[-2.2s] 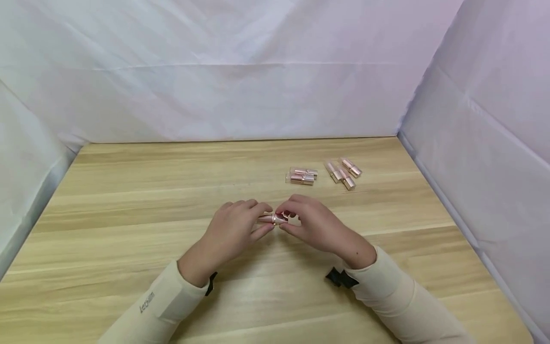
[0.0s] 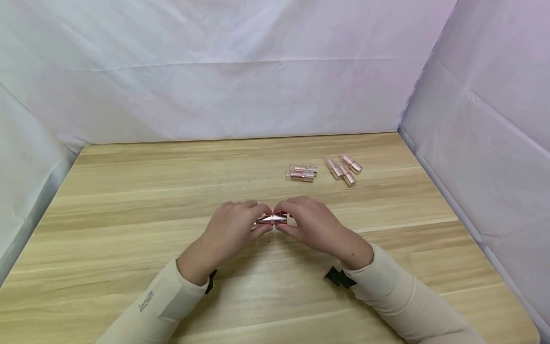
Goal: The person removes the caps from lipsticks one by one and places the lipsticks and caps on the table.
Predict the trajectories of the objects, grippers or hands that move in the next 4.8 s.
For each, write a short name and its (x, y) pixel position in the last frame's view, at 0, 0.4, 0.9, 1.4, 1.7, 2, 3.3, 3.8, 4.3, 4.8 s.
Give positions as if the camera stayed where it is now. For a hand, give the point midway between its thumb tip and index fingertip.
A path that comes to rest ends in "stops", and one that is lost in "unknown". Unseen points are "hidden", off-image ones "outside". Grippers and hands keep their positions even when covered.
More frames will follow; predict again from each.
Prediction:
rose-gold lipstick tube: (273, 220) (274, 221) (275, 221) (275, 220) (275, 220) (276, 220) (281, 217) stops
left hand: (271, 225) (271, 226) (271, 226) (271, 226) (271, 227) (271, 227) (265, 223) stops
right hand: (275, 225) (275, 226) (276, 226) (277, 225) (277, 225) (277, 226) (285, 222) (288, 220) (287, 221) (285, 223)

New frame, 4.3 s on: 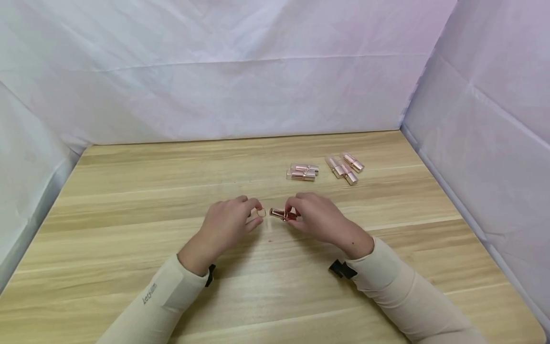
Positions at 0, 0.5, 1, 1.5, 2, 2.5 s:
clear lipstick cap: (259, 214) (261, 216) (261, 220) (266, 222) stops
right hand: (288, 220) (286, 222) (286, 224) (282, 229) (280, 230) (285, 225)

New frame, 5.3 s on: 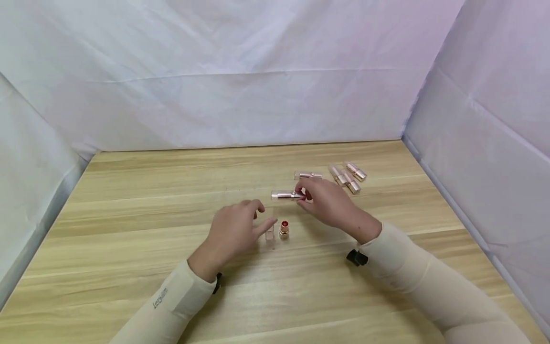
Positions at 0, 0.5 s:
rose-gold lipstick tube: (289, 196) (280, 206)
clear lipstick cap: (279, 195) (270, 208)
right hand: (298, 200) (287, 211)

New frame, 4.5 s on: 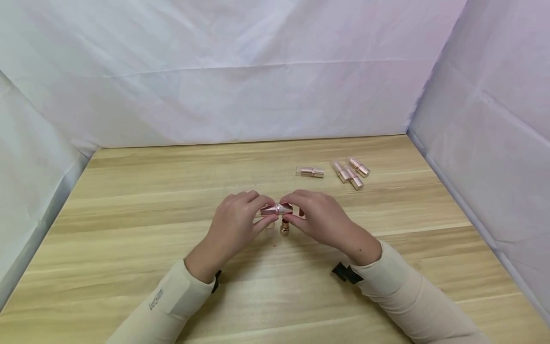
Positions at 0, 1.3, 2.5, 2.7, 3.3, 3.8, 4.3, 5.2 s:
rose-gold lipstick tube: (278, 209) (285, 206) (288, 203) (289, 204) (289, 208) (289, 213) (287, 212) (284, 212)
left hand: (275, 214) (268, 209) (267, 208) (265, 210) (262, 214) stops
right hand: (281, 214) (289, 210) (289, 208) (291, 210) (291, 215) (290, 220) stops

